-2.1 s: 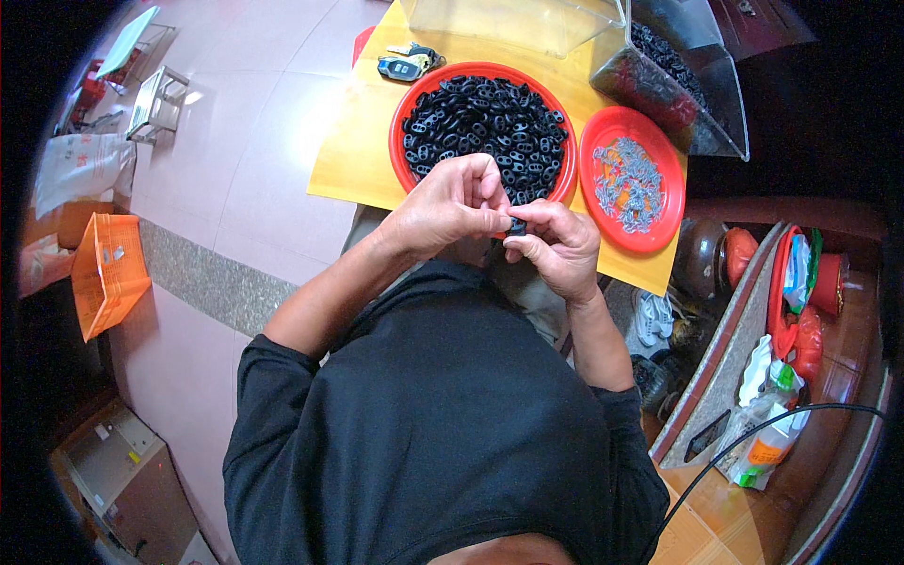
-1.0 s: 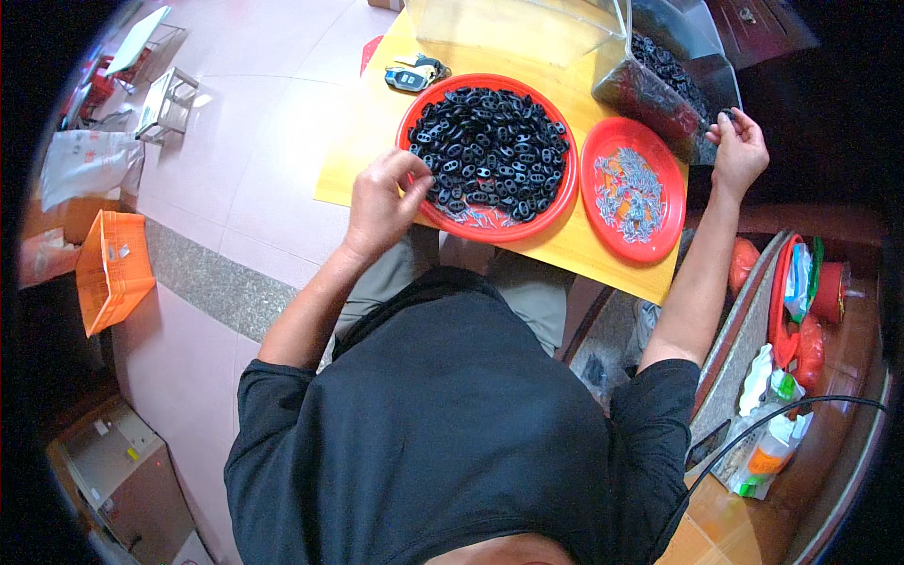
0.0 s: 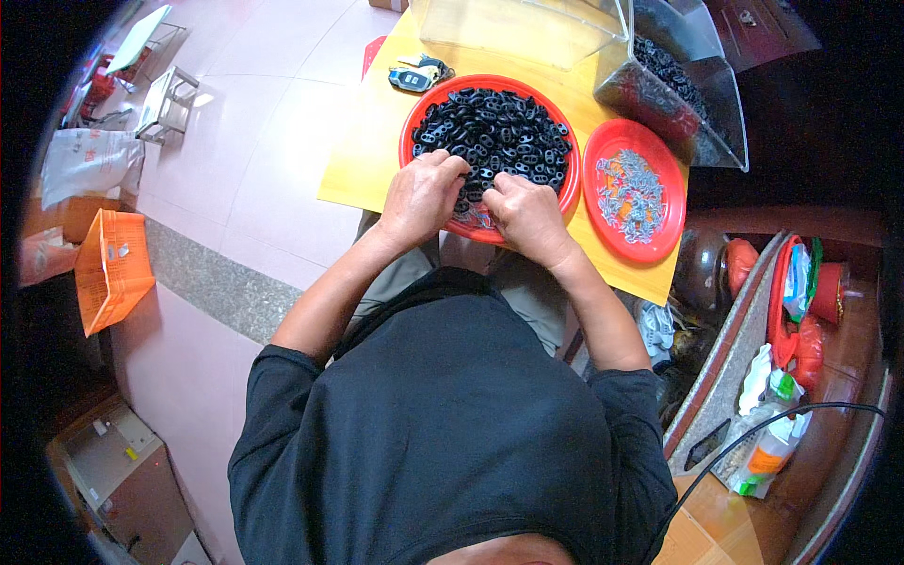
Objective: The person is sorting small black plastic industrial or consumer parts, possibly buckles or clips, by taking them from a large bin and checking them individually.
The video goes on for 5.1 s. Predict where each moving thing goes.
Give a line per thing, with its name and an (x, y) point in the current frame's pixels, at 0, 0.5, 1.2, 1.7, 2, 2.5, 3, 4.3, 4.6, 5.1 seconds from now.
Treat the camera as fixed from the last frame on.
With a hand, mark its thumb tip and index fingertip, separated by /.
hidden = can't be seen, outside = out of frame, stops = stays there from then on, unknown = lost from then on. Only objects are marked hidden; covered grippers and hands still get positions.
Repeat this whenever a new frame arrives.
black plastic buckle piece: hidden hidden hidden hidden hidden (500, 191) (500, 194) (507, 202) (507, 197) (548, 203)
left hand: (459, 181)/(461, 172) (445, 177)/(446, 168) (493, 199)/(488, 197) (470, 185)/(464, 189) (480, 190)/(475, 195) (486, 183)/(491, 185) (488, 184)/(494, 191) (500, 195)/(498, 202) (498, 188)/(501, 194) (455, 190)/(451, 186)
right hand: (494, 208)/(498, 207) (494, 202)/(499, 202) (504, 199)/(508, 176) (508, 150)/(510, 150) (515, 156)/(517, 158) (511, 181)/(509, 181) (507, 193)/(507, 194) (511, 201)/(512, 205) (512, 196)/(512, 200) (555, 200)/(552, 202)

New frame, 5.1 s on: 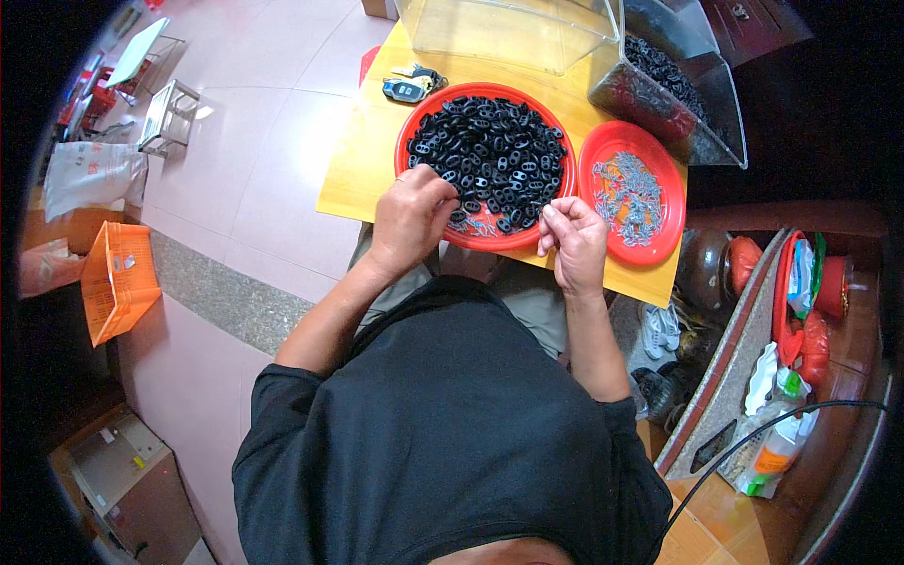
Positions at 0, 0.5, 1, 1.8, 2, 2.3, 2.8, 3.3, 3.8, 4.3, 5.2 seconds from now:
black plastic buckle piece: (542, 209) (541, 214) (539, 215) (524, 204) (523, 204) (521, 207) (519, 208) (514, 208) (509, 219) (515, 247) (504, 273)
black plastic buckle piece: hidden hidden hidden (506, 197) (506, 198) (508, 199) (511, 202) (509, 204) (504, 215) (513, 245) (503, 271)
left hand: (450, 200)/(446, 196) (471, 201)/(468, 195) (483, 207)/(472, 188) (497, 201)/(506, 194) (498, 203)/(506, 195) (498, 205)/(504, 195) (504, 207)/(508, 197) (503, 207)/(507, 205) (499, 221)/(494, 224) (504, 250)/(503, 254) (499, 283)/(499, 281)
right hand: (550, 206)/(547, 208) (544, 214)/(543, 216) (542, 218)/(541, 218) (529, 206)/(529, 209) (527, 206)/(528, 211) (528, 208)/(530, 213) (523, 209)/(524, 216) (520, 212)/(521, 216) (513, 225)/(513, 223) (511, 260)/(497, 230) (501, 280)/(492, 265)

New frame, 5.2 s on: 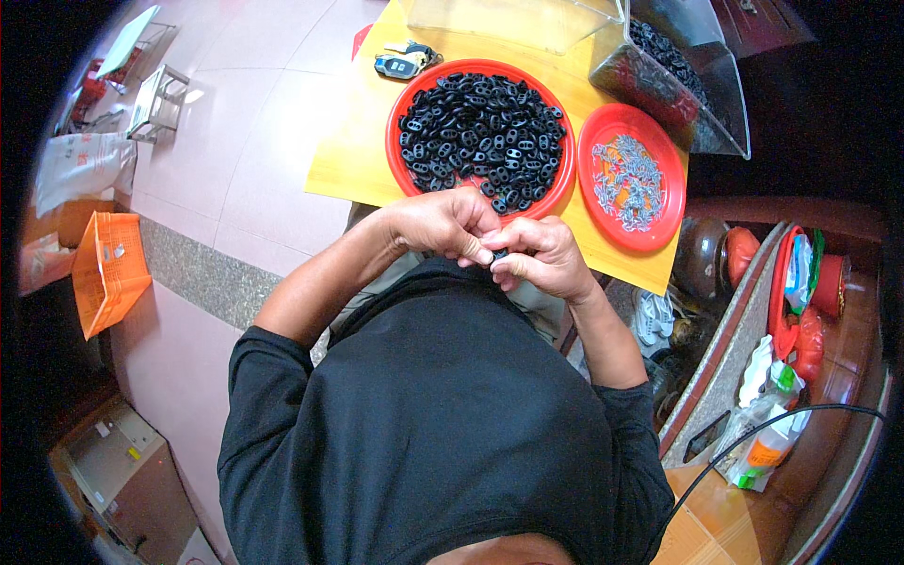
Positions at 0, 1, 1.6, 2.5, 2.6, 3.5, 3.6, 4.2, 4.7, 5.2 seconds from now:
black plastic buckle piece: hidden hidden hidden (520, 183) (517, 180) (500, 183) (499, 184) (500, 195) (513, 183) (540, 175)
left hand: (494, 266)/(494, 264) (486, 196)/(481, 185) (452, 190)/(443, 185) (473, 167)/(470, 162) (474, 171)/(476, 168) (490, 180)/(494, 165) (490, 183)/(494, 165) (489, 184)/(495, 171) (503, 182)/(498, 190) (481, 188)/(471, 185)
right hand: (496, 263)/(487, 248) (576, 162)/(579, 155) (502, 188)/(510, 184) (528, 188)/(523, 183) (525, 184)/(516, 174) (508, 179)/(503, 176) (508, 180)/(504, 179) (508, 191)/(503, 184) (517, 181)/(515, 172) (542, 172)/(542, 175)

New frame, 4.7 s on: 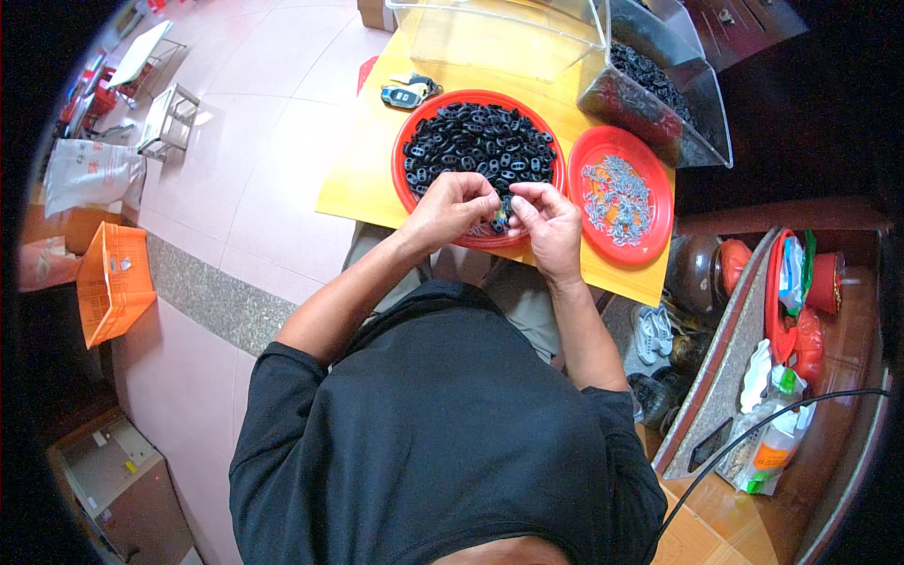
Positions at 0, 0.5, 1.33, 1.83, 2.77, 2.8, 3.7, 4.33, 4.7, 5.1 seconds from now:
black plastic buckle piece: (508, 202) (534, 194) (527, 207) (505, 204) (500, 207) (500, 207) (498, 213) (511, 199) (512, 200) (504, 196)
left hand: (499, 202)/(495, 209) (479, 208)/(470, 206) (485, 210)/(484, 197) (491, 215)/(499, 206) (478, 209)/(491, 211) (478, 208)/(491, 210) (481, 212)/(493, 215) (476, 208)/(470, 203) (468, 200)/(459, 199) (458, 192)/(460, 198)
right hand: (513, 200)/(510, 192) (535, 192)/(535, 194) (530, 206)/(529, 208) (513, 202)/(509, 205) (508, 205)/(508, 203) (508, 205)/(509, 204) (506, 206)/(499, 202) (518, 194)/(513, 194) (518, 197)/(514, 198) (511, 194)/(506, 194)

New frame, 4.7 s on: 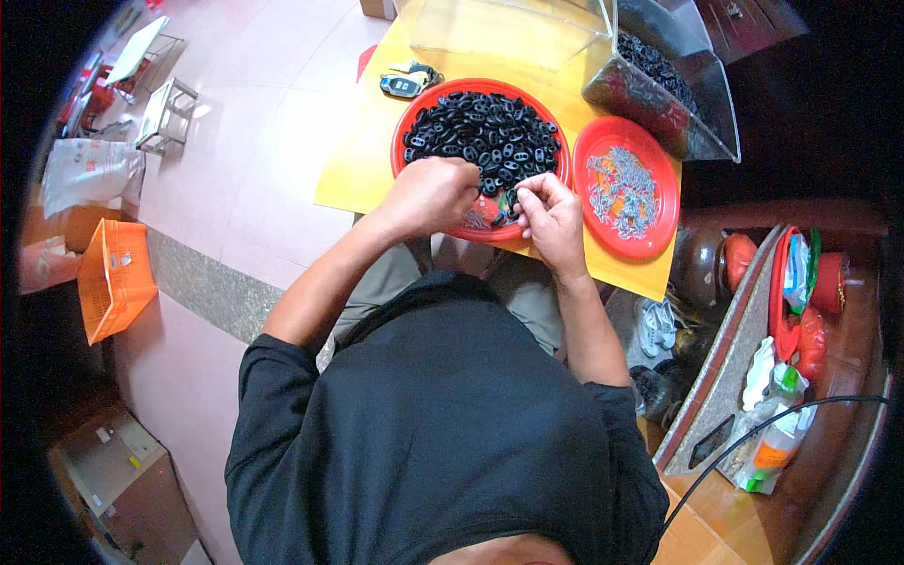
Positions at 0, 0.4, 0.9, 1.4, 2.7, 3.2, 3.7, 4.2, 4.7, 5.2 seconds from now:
left hand: (470, 192)/(461, 190) (460, 183)/(462, 189) (481, 193)/(471, 189) (482, 195)/(474, 189) (506, 198)/(501, 207) (508, 194)/(504, 193) (502, 197)/(497, 198) (497, 198)/(503, 188) (488, 203)/(506, 190) (489, 208)/(501, 200)

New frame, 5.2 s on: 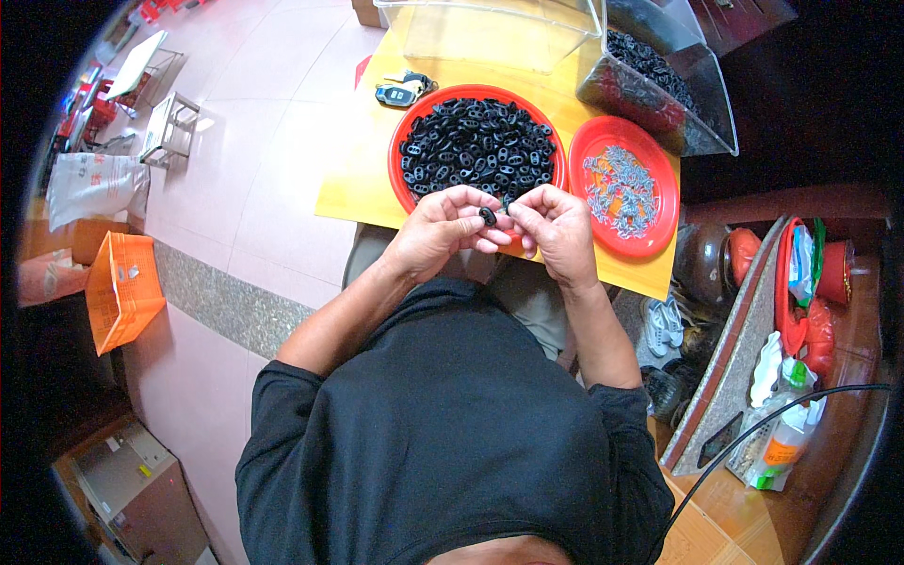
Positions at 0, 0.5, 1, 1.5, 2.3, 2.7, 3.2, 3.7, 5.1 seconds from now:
black plastic buckle piece: (507, 206) (499, 217) (497, 220) (495, 225) (496, 214) (491, 216) (716, 104) hidden hidden
black plastic buckle piece: (487, 216) (492, 223) (494, 221) (492, 226) (495, 214) (491, 216) (716, 104) hidden hidden
left hand: (485, 213)/(497, 205) (488, 221)/(496, 212) (486, 217)/(497, 228) (483, 216)/(497, 232) (485, 212)/(497, 219) (488, 214)/(496, 219) (451, 194)/(451, 189) (466, 202)/(460, 201) (446, 204)/(450, 196)
right hand: (515, 204)/(516, 209) (507, 211)/(509, 217) (505, 210)/(507, 217) (502, 215)/(507, 224) (495, 227)/(502, 201) (494, 228)/(494, 206) (707, 104)/(719, 95) (570, 153)/(568, 141) (527, 192)/(508, 182)

